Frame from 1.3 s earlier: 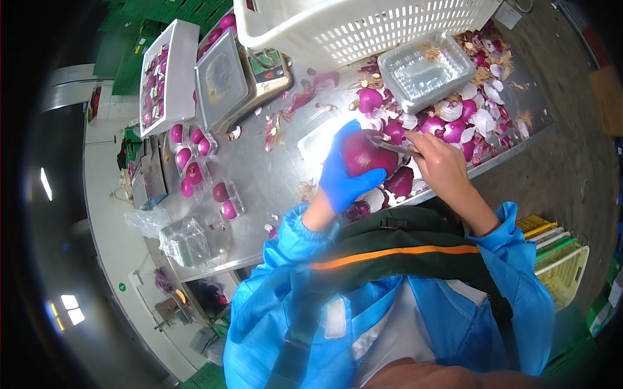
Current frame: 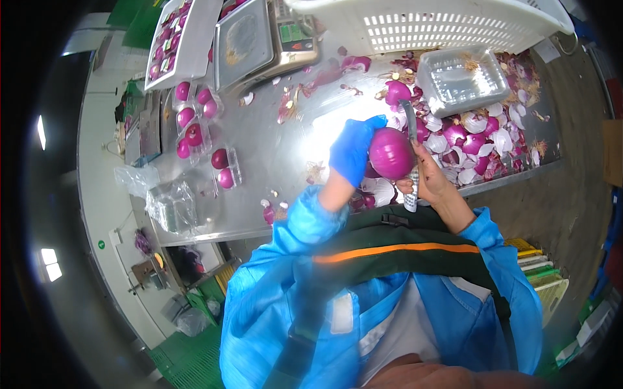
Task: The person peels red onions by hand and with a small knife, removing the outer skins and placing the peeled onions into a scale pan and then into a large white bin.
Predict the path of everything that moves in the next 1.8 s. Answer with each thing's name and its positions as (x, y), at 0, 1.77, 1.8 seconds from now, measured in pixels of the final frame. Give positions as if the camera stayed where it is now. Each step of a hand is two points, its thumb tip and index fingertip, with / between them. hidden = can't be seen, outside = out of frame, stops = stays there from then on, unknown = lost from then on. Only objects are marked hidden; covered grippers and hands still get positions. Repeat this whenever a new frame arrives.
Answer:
large red onion: (391, 154) (255, 165) (255, 165)
small knife: (413, 156) (319, 182) (319, 182)
left hand: (379, 139)/(384, 121) (239, 163)/(236, 154) (232, 169)/(227, 159)
right hand: (412, 141)/(394, 153) (343, 157)/(349, 133) (348, 147)/(353, 119)

